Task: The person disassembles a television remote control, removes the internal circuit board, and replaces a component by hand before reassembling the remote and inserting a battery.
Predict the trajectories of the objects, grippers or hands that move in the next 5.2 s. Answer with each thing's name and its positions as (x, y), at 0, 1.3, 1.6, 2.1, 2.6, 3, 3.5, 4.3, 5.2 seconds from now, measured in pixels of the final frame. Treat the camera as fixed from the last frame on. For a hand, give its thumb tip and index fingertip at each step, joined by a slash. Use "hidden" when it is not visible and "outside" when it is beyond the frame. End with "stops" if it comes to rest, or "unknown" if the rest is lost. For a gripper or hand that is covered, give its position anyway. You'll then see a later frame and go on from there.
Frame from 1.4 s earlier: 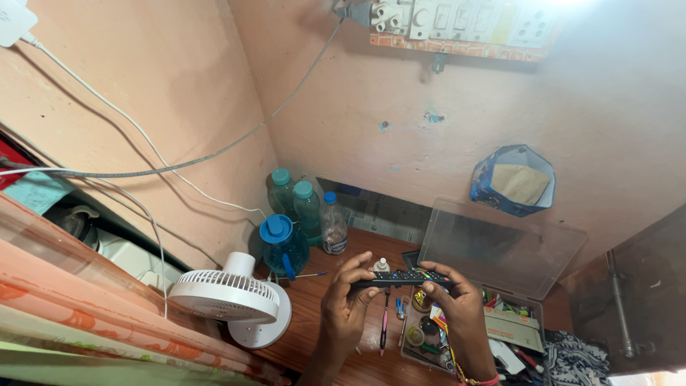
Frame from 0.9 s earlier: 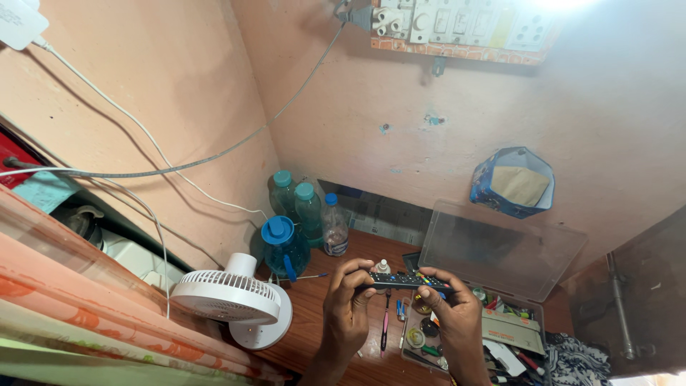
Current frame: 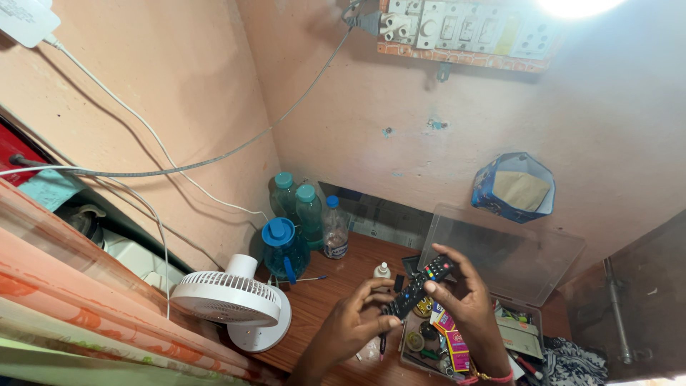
black television remote control: (419, 287) (368, 276) (367, 279) (360, 277) (357, 276) (360, 276) (359, 261) (372, 264) (353, 291)
left hand: (399, 323)/(392, 284) (372, 280)/(369, 271) (372, 282)/(369, 273) (367, 282)/(356, 265) (365, 277)/(352, 262) (363, 274)/(359, 267) (380, 274)/(371, 256) (389, 281)/(386, 265) (337, 278)/(369, 286)
right hand: (427, 286)/(435, 249) (387, 303)/(390, 282) (386, 304)/(388, 285) (396, 307)/(391, 285) (396, 311)/(396, 297) (397, 312)/(399, 301) (391, 305)/(387, 296) (395, 310)/(399, 304) (393, 302)/(398, 305)

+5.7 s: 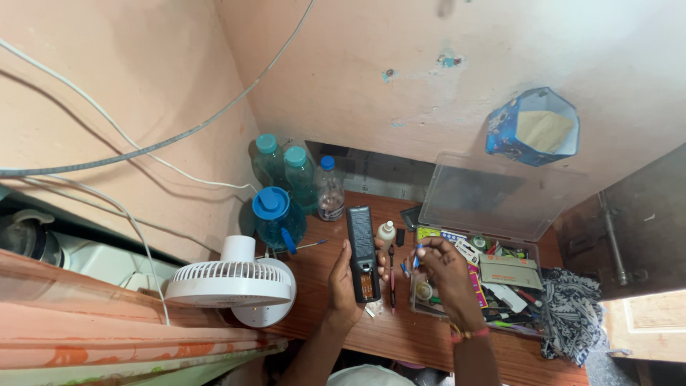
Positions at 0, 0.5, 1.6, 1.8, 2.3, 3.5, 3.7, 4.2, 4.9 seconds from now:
black television remote control: (363, 254) (381, 248) (380, 246) (380, 247) (376, 244) (366, 249) (368, 250) stops
small blue battery: (417, 257) (392, 278) (384, 276) (384, 278) (379, 278) (403, 279) (421, 276) stops
left hand: (343, 242)/(378, 245) (359, 235)/(396, 235) (359, 233)/(394, 234) (359, 235)/(393, 235) (356, 233)/(390, 234) (342, 236)/(378, 235) (344, 234)/(379, 235) (343, 237)/(378, 237) (345, 238)/(383, 240)
right hand: (422, 253)/(419, 249) (397, 274)/(400, 268) (389, 281)/(385, 267) (392, 286)/(383, 267) (397, 285)/(386, 272) (404, 285)/(402, 281) (428, 280)/(419, 272) stops

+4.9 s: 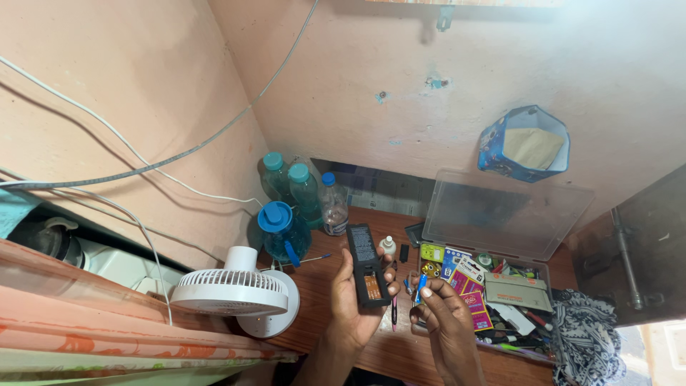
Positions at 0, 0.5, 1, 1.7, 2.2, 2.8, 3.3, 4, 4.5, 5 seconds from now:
black television remote control: (368, 266) (368, 266) (371, 267) (376, 265) (372, 266) (363, 260) (351, 254) (362, 258) (365, 256) (374, 257)
small blue battery: (420, 288) (422, 288) (422, 291) (410, 302) hidden hidden (373, 314) stops
thin black and red screwdriver: hidden hidden hidden hidden hidden hidden (400, 306) (424, 314) (414, 315) (413, 310)
left hand: (342, 251)/(378, 253) (339, 250)/(378, 253) (341, 249)/(383, 253) (349, 252)/(397, 251) (342, 261)/(390, 250) (335, 257)/(380, 246) (327, 244)/(366, 239) (337, 247)/(380, 243) (340, 245)/(383, 241) (348, 244)/(391, 244)
right hand: (427, 289)/(419, 287) (429, 289)/(421, 286) (429, 293)/(425, 290) (406, 314)/(409, 293) (377, 318)/(380, 312) (366, 326)/(372, 320) (403, 299)/(400, 300) (387, 314)/(389, 308) (383, 317)/(382, 307) (385, 318)/(380, 306)

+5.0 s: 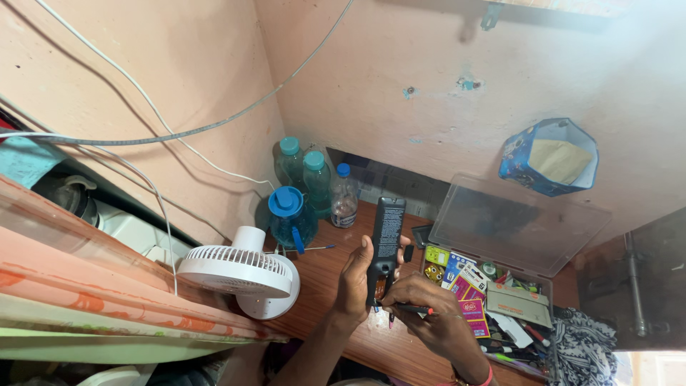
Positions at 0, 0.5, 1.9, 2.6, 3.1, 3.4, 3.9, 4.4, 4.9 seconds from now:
thin black and red screwdriver: (418, 309) (418, 323) (414, 316) (418, 307) (432, 300) (428, 301) (419, 302) (423, 291) (423, 289)
left hand: (360, 235)/(403, 240) (361, 233)/(404, 239) (363, 237)/(398, 240) (363, 237)/(400, 240) (367, 239)/(406, 246) stops
right hand: (388, 313)/(385, 300) (387, 311)/(385, 299) (383, 302)/(385, 290) (390, 307)/(389, 297) (405, 294)/(407, 285) (403, 293)/(405, 282) (398, 293)/(402, 281) (398, 291)/(398, 281) (398, 291)/(395, 282)

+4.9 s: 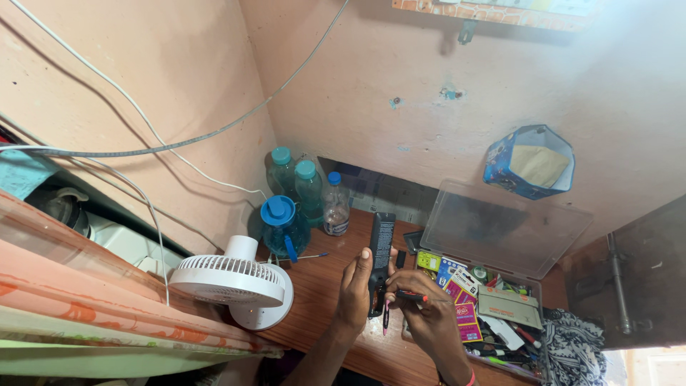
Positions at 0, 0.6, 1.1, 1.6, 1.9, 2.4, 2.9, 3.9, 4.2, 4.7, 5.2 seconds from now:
black television remote control: (379, 263) (378, 260) (378, 258) (379, 253) (366, 251) (347, 255) (348, 256) (355, 260) (354, 260) (352, 260) (348, 258)
small blue battery: (371, 312) (371, 312) (371, 312) (371, 312) (371, 312) (371, 312) (366, 305) (357, 292) (354, 296) (354, 295) (350, 292)
thin black and red screwdriver: (416, 296) (411, 294) (410, 291) (419, 288) (416, 266) (373, 302) hidden hidden hidden hidden (376, 302)
left hand: (361, 251)/(394, 254) (360, 248)/(393, 250) (361, 246)/(393, 250) (360, 240)/(395, 242) (348, 239)/(378, 238) (326, 246)/(359, 240) (326, 246)/(364, 243) (330, 252)/(369, 248) (329, 251)/(367, 248) stops
right hand: (391, 298)/(387, 289) (387, 297)/(386, 288) (388, 294)/(387, 287) (392, 286)/(394, 278) (408, 272)/(406, 272) (372, 306)/(377, 309) (369, 306)/(368, 295) (358, 301)/(361, 284) (358, 301)/(355, 284) (361, 308)/(353, 288) (415, 278)/(415, 267)

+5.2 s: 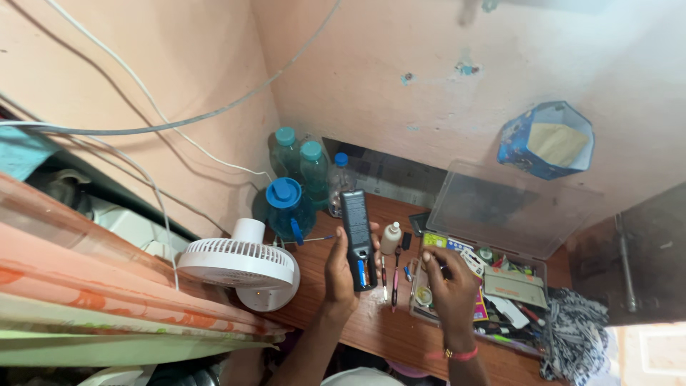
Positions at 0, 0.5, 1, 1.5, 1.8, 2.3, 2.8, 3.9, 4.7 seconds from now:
black television remote control: (359, 240) (371, 246) (372, 245) (377, 248) (374, 247) (374, 247) (375, 246) (381, 249) (393, 264)
small blue battery: (361, 273) (372, 278) (372, 276) (377, 277) (375, 276) (376, 278) (376, 277) (381, 281) hidden
small blue battery: (408, 273) (406, 274) (403, 275) (399, 280) (384, 281) (384, 278) (385, 278) (389, 280) hidden
left hand: (337, 229)/(374, 229) (351, 235)/(388, 235) (351, 232)/(387, 232) (354, 232)/(393, 233) (351, 232)/(391, 234) (352, 234)/(390, 233) (354, 234)/(392, 233) (360, 239)/(397, 239) (400, 282)/(385, 249)
right hand: (424, 259)/(424, 249) (395, 276)/(397, 278) (407, 272)/(406, 266) (402, 288)/(411, 282) (382, 299)/(388, 296) (387, 301)/(391, 288) (388, 298)/(392, 292) (390, 293)/(401, 288) (411, 251)/(408, 236)

